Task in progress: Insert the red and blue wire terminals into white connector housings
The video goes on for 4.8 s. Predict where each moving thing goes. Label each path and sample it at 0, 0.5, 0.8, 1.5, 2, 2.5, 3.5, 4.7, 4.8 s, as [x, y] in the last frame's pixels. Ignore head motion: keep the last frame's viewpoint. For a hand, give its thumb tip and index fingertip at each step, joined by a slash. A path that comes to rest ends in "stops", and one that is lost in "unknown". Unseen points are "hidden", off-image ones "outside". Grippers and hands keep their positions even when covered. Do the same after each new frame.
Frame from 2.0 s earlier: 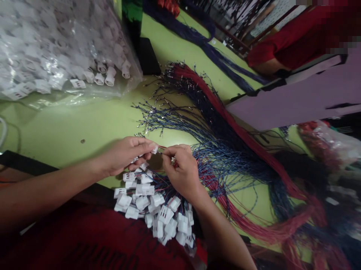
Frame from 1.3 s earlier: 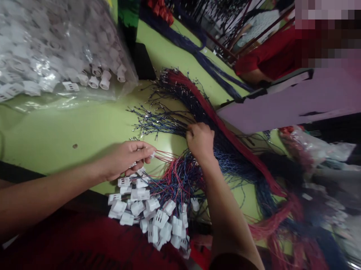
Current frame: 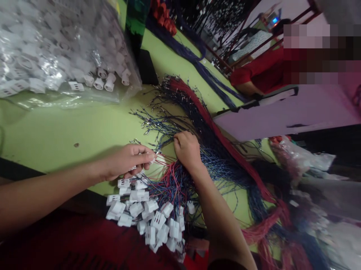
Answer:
white connector housing: [153, 159] [153, 158] [153, 158] [152, 157] [153, 152] [149, 152] stops
small bunch of red wires: [163, 160] [164, 161] [164, 160] [164, 159] [160, 160] [158, 156] stops
blue wire with terminal: [171, 138] [196, 110] [192, 110] [187, 125] [158, 145] [159, 150] [157, 151] [156, 153] [157, 154]
left hand: [155, 156]/[155, 161] [154, 155]/[153, 160] [154, 155]/[154, 159] [154, 154]/[154, 158] [153, 153]/[152, 157] [149, 148]/[152, 149] [149, 151]/[150, 152] [149, 148]/[149, 152] [149, 148]/[149, 152]
right hand: [177, 138]/[173, 138] [193, 116]/[188, 113] [193, 113]/[191, 116] [190, 121]/[192, 130] [158, 149]/[157, 149] [163, 153]/[163, 160] [155, 154]/[157, 159] [163, 155]/[161, 162] [163, 156]/[161, 163]

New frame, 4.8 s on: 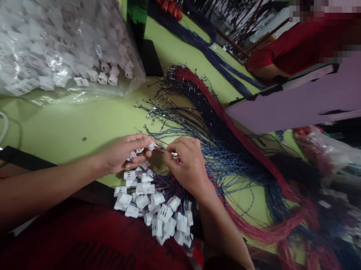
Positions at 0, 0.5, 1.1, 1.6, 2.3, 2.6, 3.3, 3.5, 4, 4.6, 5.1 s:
white connector housing: [152, 146] [152, 148] [153, 153] [152, 151] hidden hidden hidden hidden hidden hidden hidden
white connector housing: hidden hidden hidden hidden [144, 150] [150, 149] [147, 138] [149, 139] [151, 145] stops
left hand: [153, 141]/[153, 146] [156, 143]/[148, 153] [156, 149]/[150, 154] [154, 147]/[151, 150] [147, 149]/[150, 148] [154, 153]/[156, 151] [151, 138]/[151, 137] [153, 139]/[152, 137] [153, 146]/[156, 144] stops
right hand: [168, 149]/[166, 156] [163, 149]/[162, 157] [164, 151]/[164, 161] [160, 151]/[157, 155] [175, 140]/[169, 139] [171, 143]/[168, 147] [164, 145]/[161, 148] [165, 145]/[162, 149] [160, 147]/[155, 151] [159, 146]/[155, 150] [193, 123]/[188, 119]

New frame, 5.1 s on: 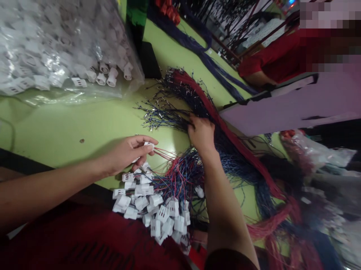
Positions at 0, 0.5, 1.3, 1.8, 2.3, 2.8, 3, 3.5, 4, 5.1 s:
blue wire with terminal: [187, 119] [178, 126] [188, 121] [158, 142] [160, 145] [159, 147] [158, 148] [157, 144] [157, 148] [158, 151]
left hand: [152, 147]/[155, 146] [150, 144]/[155, 144] [152, 146]/[156, 141] [152, 145]/[151, 152] [151, 144]/[150, 145] [153, 148]/[148, 147] [153, 146]/[148, 147] [155, 151]/[151, 144] [150, 138]/[150, 147] [153, 147]/[150, 154]
right hand: [190, 126]/[186, 122] [186, 125]/[184, 129] [187, 118]/[187, 124] [161, 143]/[163, 145] [165, 147]/[165, 150] [164, 149]/[164, 154] [161, 150]/[162, 155] [159, 148]/[159, 151] [162, 152]/[161, 158] [162, 152]/[159, 155]

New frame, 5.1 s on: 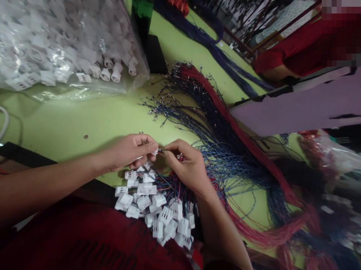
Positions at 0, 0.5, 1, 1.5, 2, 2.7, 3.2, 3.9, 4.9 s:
white connector housing: [154, 151] [155, 151] [158, 193] [161, 201] stops
white connector housing: [138, 157] [137, 155] [136, 153] [153, 152] [152, 141] [156, 150] [156, 148] [155, 144] [154, 144]
small bunch of red wires: [161, 151] [162, 151] [163, 151] [172, 157] [161, 148] [164, 151] [166, 153] stops
blue wire with terminal: hidden hidden hidden hidden hidden hidden hidden [192, 131] [205, 130]
left hand: [157, 145]/[154, 151] [159, 147]/[154, 153] [154, 133]/[155, 146] [158, 159]/[158, 146] [155, 145]/[155, 139] [158, 152]/[162, 147] [159, 150]/[161, 143] [157, 148]/[160, 142] [157, 147]/[159, 141]
right hand: [166, 150]/[163, 154] [163, 150]/[158, 158] [162, 167]/[160, 174] [179, 144]/[179, 146] [167, 147]/[165, 151] [163, 151]/[161, 160] [174, 140]/[172, 145] [197, 133]/[194, 133] [209, 131]/[207, 130]

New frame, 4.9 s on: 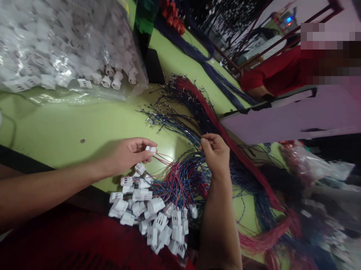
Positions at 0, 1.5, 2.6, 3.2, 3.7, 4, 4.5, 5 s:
blue wire with terminal: [197, 137] [195, 144] [208, 135] [162, 148] [161, 147] [161, 147] [161, 150] [159, 151]
right hand: [201, 139]/[199, 138] [197, 144]/[201, 146] [212, 136]/[212, 136] [165, 149]/[162, 147] [166, 152]/[165, 156] [165, 152]/[161, 157] [165, 152]/[162, 157] [162, 153]/[158, 159]

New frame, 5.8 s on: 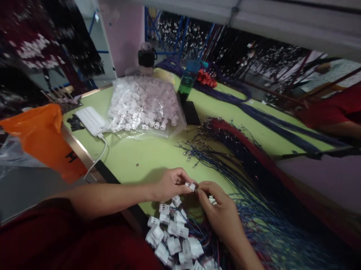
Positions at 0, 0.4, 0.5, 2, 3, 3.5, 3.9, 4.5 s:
white connector housing: [190, 186] [189, 190] [189, 190] [187, 187] [188, 190] [215, 255] outside outside
small bunch of red wires: [196, 198] [197, 199] [198, 200] [196, 195] [199, 195] [201, 195] [194, 190] [191, 190]
left hand: [194, 191]/[191, 185] [192, 194]/[190, 188] [193, 193]/[190, 188] [190, 191]/[188, 186] [199, 193]/[190, 187] [183, 173]/[181, 175] [161, 132]/[159, 126] [167, 133]/[164, 130]
right hand: [199, 189]/[197, 196] [200, 185]/[198, 190] [200, 185]/[198, 189] [201, 191]/[198, 197] [201, 191]/[197, 198] [217, 221]/[220, 236] [197, 215]/[205, 226] [196, 213]/[206, 226]

